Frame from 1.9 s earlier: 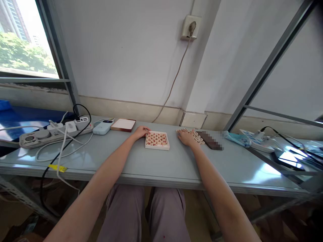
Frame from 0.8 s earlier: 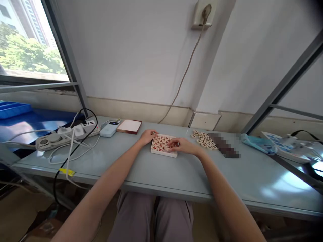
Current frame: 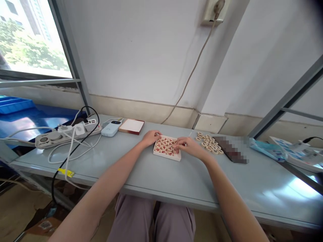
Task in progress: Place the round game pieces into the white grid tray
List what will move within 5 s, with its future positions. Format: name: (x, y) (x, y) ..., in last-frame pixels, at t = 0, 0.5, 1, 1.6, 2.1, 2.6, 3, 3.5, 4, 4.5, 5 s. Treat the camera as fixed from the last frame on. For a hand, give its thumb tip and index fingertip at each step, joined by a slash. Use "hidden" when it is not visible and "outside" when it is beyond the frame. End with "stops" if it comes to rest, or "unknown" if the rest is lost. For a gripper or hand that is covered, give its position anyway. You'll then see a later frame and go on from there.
white grid tray: (167, 148) (167, 147) (167, 144) (168, 143) (168, 144) (167, 144) (170, 146) (173, 150) stops
round wooden game piece: hidden hidden hidden hidden hidden hidden hidden (192, 140) (175, 138) hidden hidden
left hand: (160, 136)/(161, 136) (159, 137)/(161, 137) (158, 135)/(160, 134) (157, 135)/(159, 135) (157, 135)/(160, 135) (157, 134)/(160, 134) (159, 136)/(161, 136) (164, 137)/(165, 138) (167, 137)/(169, 138) (167, 139)/(168, 139) (165, 133)/(166, 137)
right hand: (173, 146)/(175, 153) (183, 138)/(185, 145) (208, 149)/(209, 147) (180, 152)/(178, 149) (180, 146)/(178, 146) (204, 145)/(201, 144) (205, 146)/(203, 146) (192, 141)/(192, 140) (177, 136)/(174, 133) (194, 141)/(194, 142) (184, 138)/(187, 137)

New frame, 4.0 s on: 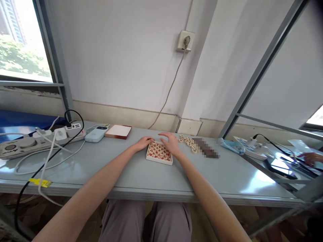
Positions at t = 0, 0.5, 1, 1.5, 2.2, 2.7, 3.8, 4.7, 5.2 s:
round wooden game piece: hidden hidden (170, 139) (159, 143) (161, 144) hidden hidden hidden hidden
left hand: (154, 140)/(155, 142) (154, 141)/(155, 143) (152, 136)/(152, 140) (151, 138)/(148, 144) stops
right hand: (162, 138)/(159, 136) (177, 143)/(177, 144) (169, 139)/(171, 139) (159, 145)/(160, 143) (160, 144)/(162, 146) (180, 142)/(184, 140) (162, 146)/(162, 144) (164, 147)/(162, 142) (172, 141)/(172, 137)

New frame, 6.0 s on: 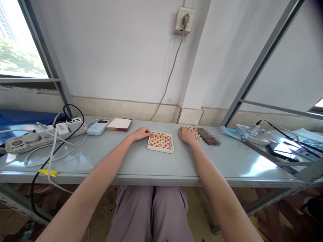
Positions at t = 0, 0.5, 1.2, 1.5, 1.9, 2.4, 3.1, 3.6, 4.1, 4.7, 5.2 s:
white grid tray: (160, 142) (161, 142) (160, 142) (161, 142) (160, 142) (162, 141) (166, 134) stops
round wooden game piece: hidden (177, 131) (167, 134) hidden hidden hidden hidden hidden hidden hidden hidden
round wooden game piece: hidden hidden hidden hidden hidden hidden hidden hidden hidden (172, 125) (163, 128)
left hand: (154, 134)/(147, 137) (154, 133)/(147, 137) (154, 133)/(147, 137) (154, 133)/(147, 137) (151, 135)/(147, 141) (152, 137)/(147, 141) (158, 128)/(156, 133) (157, 128)/(156, 133) (157, 128)/(156, 133) (159, 127)/(156, 133) (161, 129)/(155, 134)
right hand: (180, 132)/(180, 130) (176, 133)/(176, 132) (168, 137)/(166, 134) (169, 138)/(167, 131) (179, 131)/(182, 125) (182, 128)/(180, 127) (161, 126)/(163, 125) (160, 129)/(160, 127) (181, 126)/(181, 121) (171, 126)/(172, 125) (165, 129)/(163, 127)

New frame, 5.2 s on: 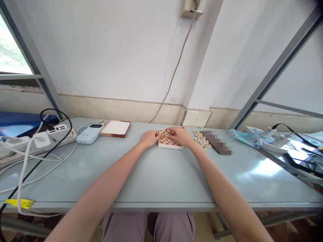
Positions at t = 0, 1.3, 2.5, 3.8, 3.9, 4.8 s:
round wooden game piece: hidden hidden hidden (190, 135) (188, 133) (178, 135)
right hand: (168, 135)/(166, 132) (189, 134)/(185, 130) (174, 137)/(176, 137) (194, 136)/(190, 134) (191, 136)/(188, 133) (178, 138)/(176, 133)

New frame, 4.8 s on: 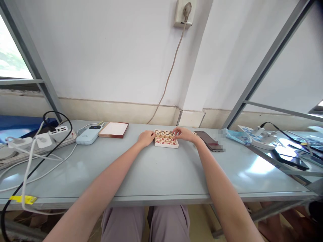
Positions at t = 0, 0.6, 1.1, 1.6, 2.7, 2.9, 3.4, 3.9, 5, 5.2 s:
round wooden game piece: hidden hidden hidden hidden (180, 131) (174, 131) (157, 135) (160, 137) hidden hidden
right hand: (174, 137)/(172, 133) (188, 138)/(185, 137) (188, 135)/(184, 134) (185, 136)/(185, 136) (182, 132)/(179, 128) (173, 131)/(173, 129) (156, 135)/(156, 132) (159, 138)/(160, 135) (181, 127)/(180, 128) (196, 134)/(198, 136)

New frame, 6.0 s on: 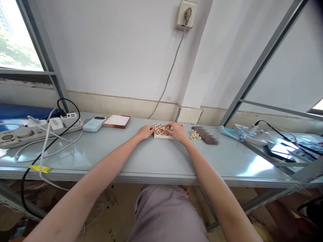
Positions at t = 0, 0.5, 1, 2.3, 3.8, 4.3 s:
round wooden game piece: hidden hidden hidden (175, 131) (169, 129) (165, 129)
right hand: (164, 129)/(166, 128) (165, 132)/(163, 129) (170, 133)/(166, 135) (179, 132)/(175, 130) (166, 129)/(164, 127) (166, 129)/(162, 131)

